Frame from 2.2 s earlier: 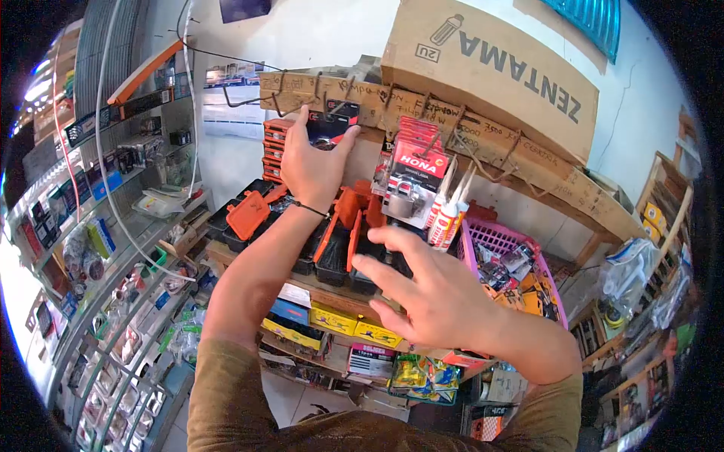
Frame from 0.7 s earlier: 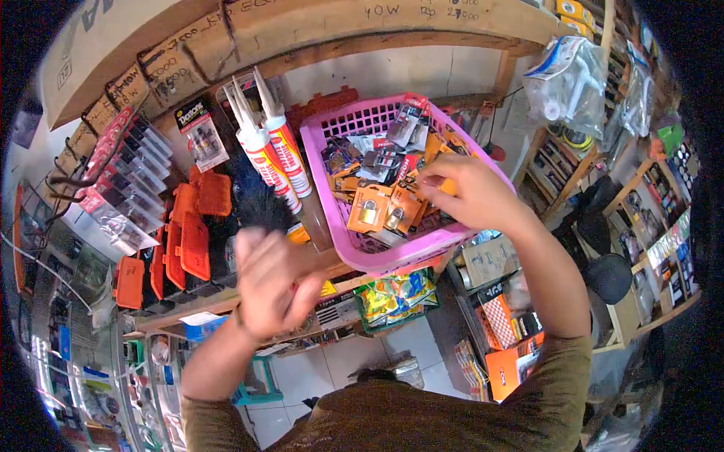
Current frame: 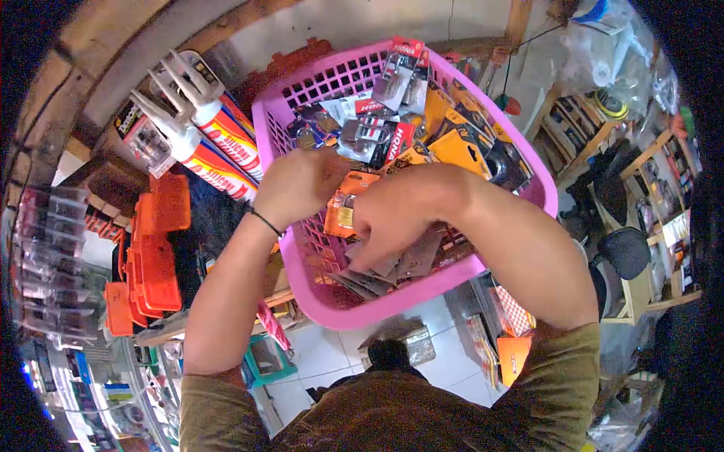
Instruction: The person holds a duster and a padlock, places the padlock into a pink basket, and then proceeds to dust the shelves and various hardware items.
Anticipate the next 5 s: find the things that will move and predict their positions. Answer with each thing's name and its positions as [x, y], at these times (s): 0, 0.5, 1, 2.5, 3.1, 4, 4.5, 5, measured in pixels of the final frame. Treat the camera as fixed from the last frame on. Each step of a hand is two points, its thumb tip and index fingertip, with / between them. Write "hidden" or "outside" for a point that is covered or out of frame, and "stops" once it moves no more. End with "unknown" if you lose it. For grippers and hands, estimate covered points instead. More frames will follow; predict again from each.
blue carded brass padlock: hidden hidden hidden [318, 421] [275, 418] [256, 394] [230, 362] [230, 361]
black feather duster with pink handle: [215, 226] [215, 226] [215, 226] [215, 226] [215, 226] [286, 341] [275, 365] [328, 354]
orange carded brass padlock: [350, 205] [350, 204] [351, 204] [319, 278] stops
left hand: [345, 174]/[334, 174] [350, 166]/[341, 167] [351, 169]/[340, 167] [268, 405]/[342, 392] [246, 405]/[289, 406] [239, 393]/[244, 365] [203, 356]/[217, 341] [206, 358]/[227, 340]
right hand: [377, 261]/[387, 245] [405, 251]/[366, 245] [400, 256]/[371, 244] [311, 403]/[295, 378] [333, 356]/[334, 341] [367, 401]/[361, 394] [353, 424]/[362, 417] [396, 411]/[408, 406]

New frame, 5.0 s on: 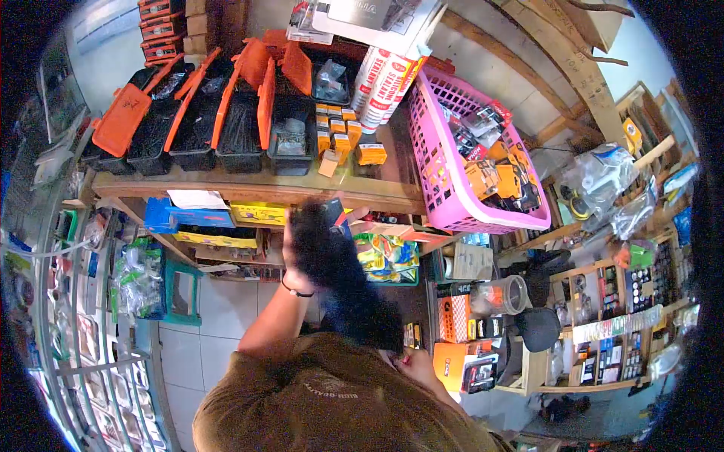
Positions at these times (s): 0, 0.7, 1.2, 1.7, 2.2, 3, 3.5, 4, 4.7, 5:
blue carded brass padlock: [331, 224] [315, 235] [329, 203] [375, 182] [378, 183] [385, 178] [390, 176] [387, 172] [382, 167] [380, 165]
black feather duster with pink handle: [345, 282] [368, 255] [376, 243] [399, 240] [382, 235] [379, 224] [349, 225] [378, 223] [379, 224] [384, 228]
left hand: [288, 211]/[348, 198] [275, 211]/[329, 197] [302, 169]/[360, 170] [360, 146]/[397, 158] [367, 143]/[408, 160] [378, 134]/[416, 151] [376, 138]/[418, 158] [374, 133]/[417, 147] stops
right hand: [390, 359]/[398, 357] [384, 349]/[397, 353] [379, 338]/[391, 347] [379, 330]/[386, 340] [372, 318]/[376, 329] [373, 313]/[379, 321] [367, 312]/[373, 319] [368, 309]/[373, 317] stops

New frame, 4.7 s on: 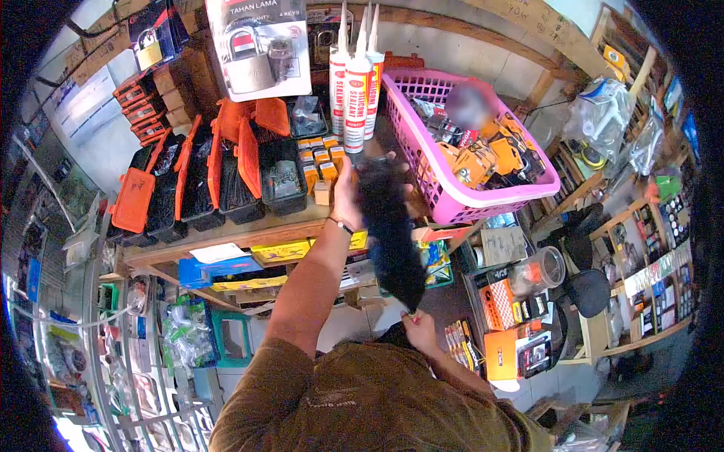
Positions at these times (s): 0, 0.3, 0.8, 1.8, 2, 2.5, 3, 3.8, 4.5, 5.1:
blue carded brass padlock: [368, 183] [366, 182] [379, 181] [370, 184] [369, 184] [369, 184] [374, 182] [384, 179] stops
black feather duster with pink handle: [391, 235] [397, 237] [381, 239] [385, 234] [403, 231] [404, 231] [383, 233] [381, 236] [395, 232] [375, 238]

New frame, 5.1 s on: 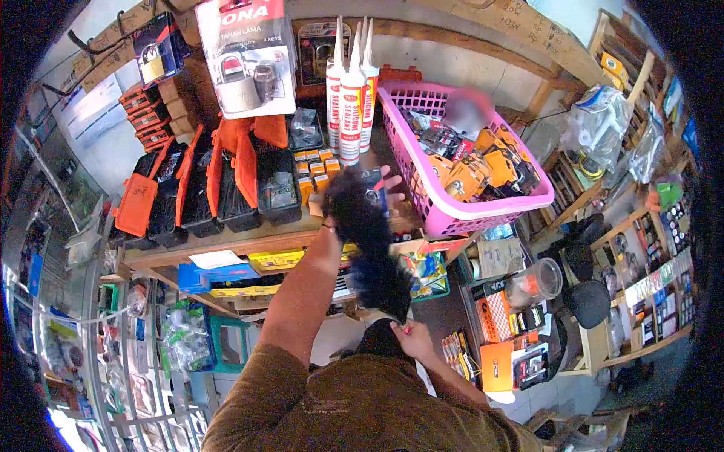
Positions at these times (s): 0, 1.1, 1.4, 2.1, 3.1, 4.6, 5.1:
black feather duster with pink handle: [369, 249] [369, 252] [367, 251] [401, 242] [358, 251] [374, 244] [367, 247]

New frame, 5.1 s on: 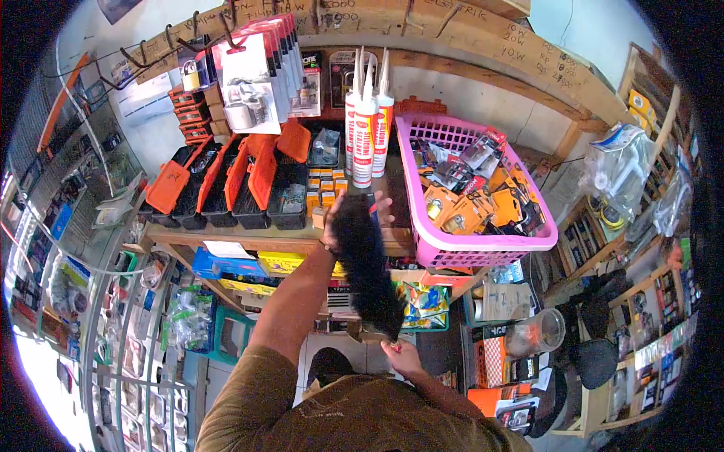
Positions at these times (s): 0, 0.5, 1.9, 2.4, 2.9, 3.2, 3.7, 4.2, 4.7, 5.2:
blue carded brass padlock: [368, 210] [369, 214] [353, 214] [361, 214] [370, 214] [371, 214] [371, 213] [364, 219] [368, 216] [370, 209]
black feather duster with pink handle: [365, 267] [358, 270] [378, 260] [368, 262] [359, 264] [371, 261] [361, 263] [405, 268] [403, 269] [363, 262]
left hand: [341, 187]/[382, 191] [341, 188]/[383, 195] [336, 187]/[373, 189] [340, 184]/[380, 188] [343, 185]/[381, 192] [344, 183]/[384, 190] [344, 185]/[383, 192] [346, 196]/[371, 197] [367, 197]/[376, 197] [343, 187]/[380, 189]
right hand: [383, 342]/[391, 354] [378, 346]/[388, 357] [378, 342]/[387, 353] [378, 343]/[390, 355] [376, 345]/[385, 357] [381, 341]/[390, 355] [379, 345]/[388, 352] [400, 348]/[409, 357] [399, 351]/[406, 363] [381, 343]/[392, 357]

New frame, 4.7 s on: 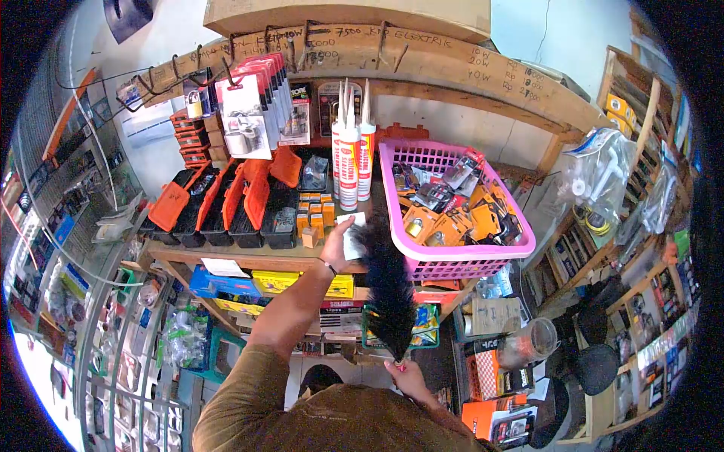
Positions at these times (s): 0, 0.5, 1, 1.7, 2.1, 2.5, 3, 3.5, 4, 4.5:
black feather duster with pink handle: [388, 285] [350, 279] [351, 285] [377, 278] [366, 282] [378, 273] [378, 274] [375, 272] [360, 278] [353, 280]
left hand: [351, 218]/[360, 218] [330, 208]/[364, 209] [325, 205]/[365, 210] [326, 207]/[366, 211] [340, 197]/[378, 204] [335, 201]/[372, 207] [333, 201]/[365, 206] [332, 199]/[370, 207] stops
right hand: [387, 362]/[395, 374] [369, 355]/[380, 369] [367, 362]/[379, 375] [374, 359]/[384, 374] [369, 367]/[383, 379] [372, 352]/[379, 367] [366, 355]/[375, 371] [371, 353]/[379, 369] [365, 355]/[374, 373] [364, 362]/[376, 374]

